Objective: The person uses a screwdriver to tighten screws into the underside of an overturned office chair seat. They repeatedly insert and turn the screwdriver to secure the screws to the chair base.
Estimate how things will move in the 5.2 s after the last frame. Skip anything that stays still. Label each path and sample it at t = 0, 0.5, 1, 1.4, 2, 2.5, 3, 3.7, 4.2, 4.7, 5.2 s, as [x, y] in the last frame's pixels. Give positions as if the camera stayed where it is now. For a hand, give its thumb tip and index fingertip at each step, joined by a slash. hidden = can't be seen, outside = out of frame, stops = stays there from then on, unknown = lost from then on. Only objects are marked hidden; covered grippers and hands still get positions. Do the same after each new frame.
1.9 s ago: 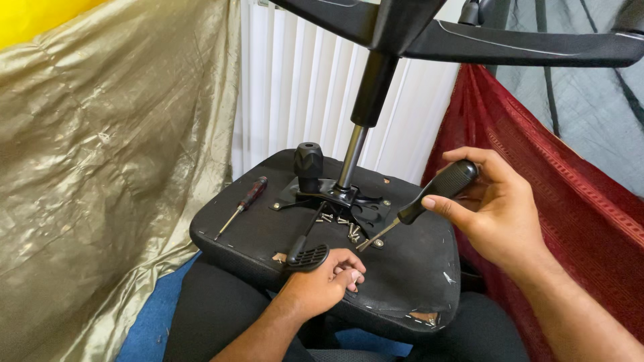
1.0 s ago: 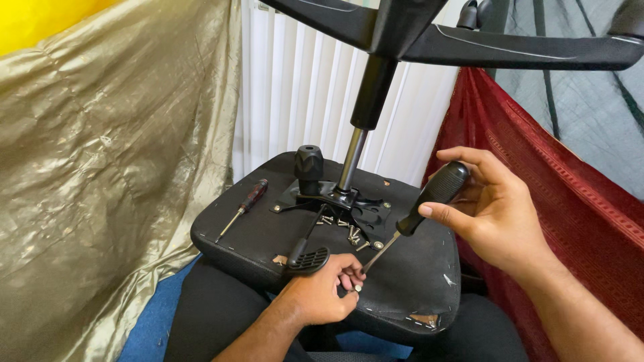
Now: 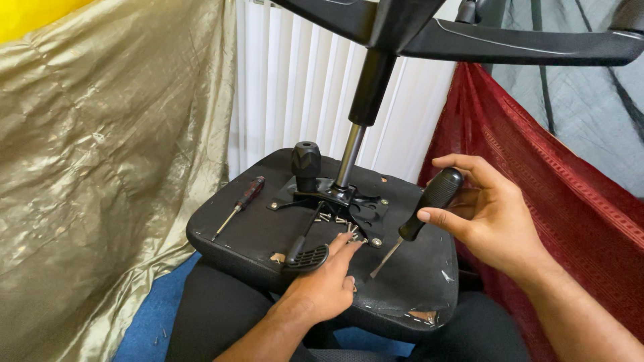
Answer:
left hand: [349, 282]/[356, 244] [391, 290]/[397, 240] [353, 226]/[350, 192] [350, 241]/[344, 238] [341, 233]/[339, 234] [341, 236]/[341, 228] [343, 228]/[352, 226] [335, 241]/[336, 237] [337, 241]/[335, 235] [342, 225]/[345, 226] [406, 234]/[405, 223]
right hand: [423, 215]/[434, 163] [424, 221]/[435, 168] [415, 217]/[425, 168] [416, 217]/[424, 168] [426, 222]/[435, 175] stops

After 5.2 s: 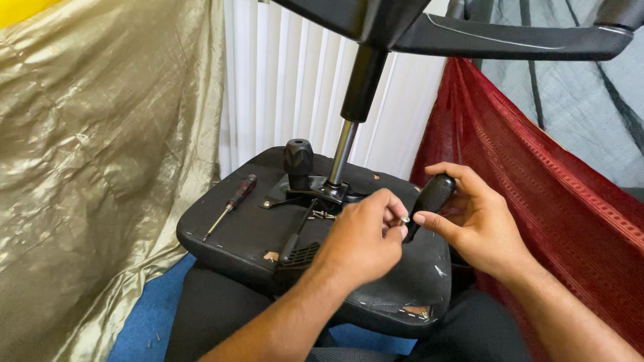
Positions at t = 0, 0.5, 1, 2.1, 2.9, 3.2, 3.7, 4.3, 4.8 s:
black-handled screwdriver: [415, 223] [412, 225] [406, 221] [394, 219] [389, 220] [385, 219] [380, 221] stops
small silver screw: [404, 219] [363, 262] [351, 281] stops
left hand: [399, 230]/[398, 219] [363, 265]/[364, 259] [354, 278]/[354, 274] [354, 289]/[343, 279] [354, 290]/[343, 278] [356, 289]/[344, 279] [356, 290]/[345, 279] [355, 291]/[349, 279] [355, 290]/[344, 280]
right hand: [419, 219]/[429, 172] [417, 219]/[426, 172] [412, 216]/[420, 165] [400, 213]/[406, 160] [393, 214]/[398, 161] [394, 203]/[393, 151] [391, 202]/[385, 156] [386, 206]/[381, 156] [390, 208]/[384, 156]

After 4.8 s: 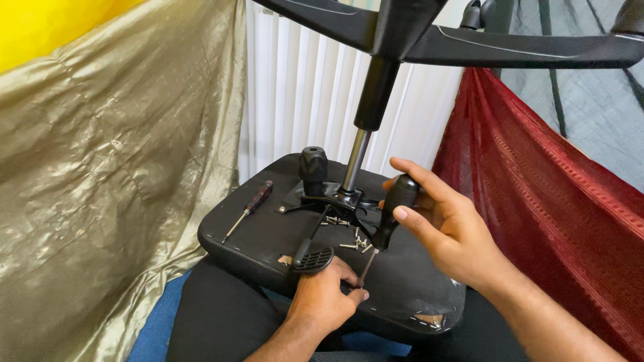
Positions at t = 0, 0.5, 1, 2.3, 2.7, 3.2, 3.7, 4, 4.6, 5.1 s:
right hand: [399, 214]/[395, 164] [400, 207]/[393, 161] [398, 206]/[391, 164] [381, 224]/[380, 175] [386, 217]/[388, 168] [384, 216]/[394, 169] [384, 218]/[385, 174] [390, 212]/[382, 168] [389, 208]/[383, 179] [387, 208]/[385, 177]

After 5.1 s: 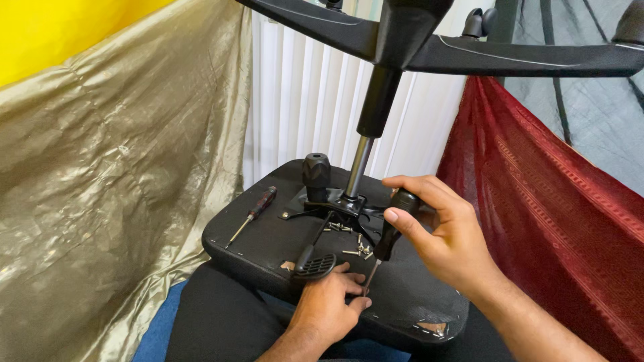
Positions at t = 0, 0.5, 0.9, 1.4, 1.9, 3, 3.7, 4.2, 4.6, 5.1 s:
right hand: [389, 214]/[387, 184] [386, 216]/[386, 188] [387, 212]/[382, 184] [383, 226]/[373, 185] [401, 217]/[390, 178] [396, 236]/[388, 197] [406, 221]/[398, 187] [393, 219]/[398, 181] [391, 221]/[397, 184] [390, 223]/[391, 188]

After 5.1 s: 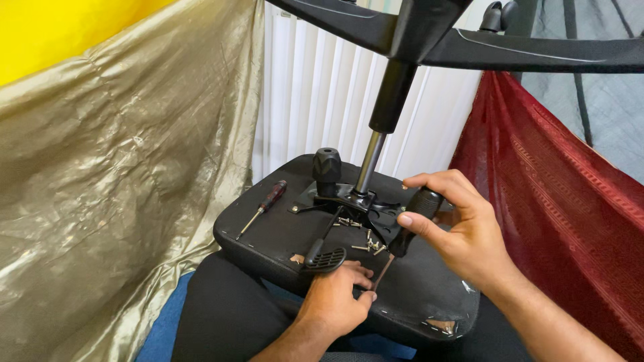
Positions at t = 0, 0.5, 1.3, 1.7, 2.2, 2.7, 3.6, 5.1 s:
black-handled screwdriver: [406, 235] [406, 233] [398, 240] [400, 241] [404, 241] [408, 234] [431, 222] [483, 263]
black office chair: [358, 202] [358, 202] [358, 202] [358, 202] [358, 202] [358, 202] [358, 202] [343, 194]
small silver screw: [373, 290] [372, 291] [369, 293] [369, 293] [371, 292] [369, 291] hidden [355, 239]
left hand: [371, 297]/[370, 288] [371, 297]/[372, 288] [365, 291]/[369, 287] [365, 289]/[368, 285] [371, 296]/[372, 288] [362, 288]/[371, 287] [385, 303]/[401, 299] [238, 218]/[232, 211]
right hand: [403, 218]/[405, 184] [414, 210]/[414, 173] [414, 232]/[400, 187] [416, 235]/[400, 187] [421, 234]/[406, 192] [423, 227]/[415, 182] [442, 195]/[451, 159] [436, 243]/[450, 253]

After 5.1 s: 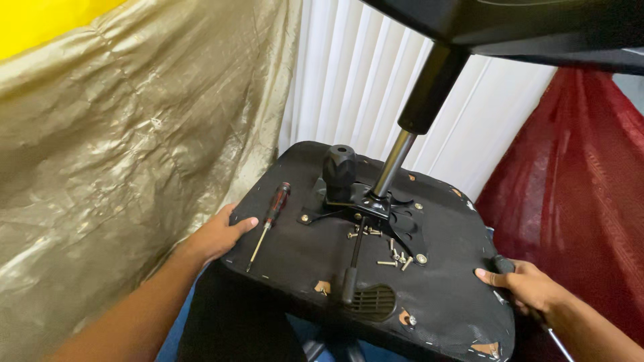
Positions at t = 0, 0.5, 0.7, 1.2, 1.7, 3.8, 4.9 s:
black-handled screwdriver: [533, 308] [484, 269] [469, 259] [447, 241] [447, 241] [472, 278] [461, 248]
black office chair: [374, 205] [330, 200] [321, 198] [301, 193] [301, 193] [309, 198] [305, 203]
left hand: [255, 220]/[250, 208] [203, 239]/[185, 225] [193, 243]/[172, 230] [175, 247]/[147, 240] [176, 245]/[146, 240] unknown
right hand: [478, 273]/[492, 286] [435, 244]/[450, 256] [427, 237]/[439, 247] [405, 221]/[419, 228] [405, 223]/[415, 220] [426, 242]/[440, 260] [417, 230]/[431, 230]

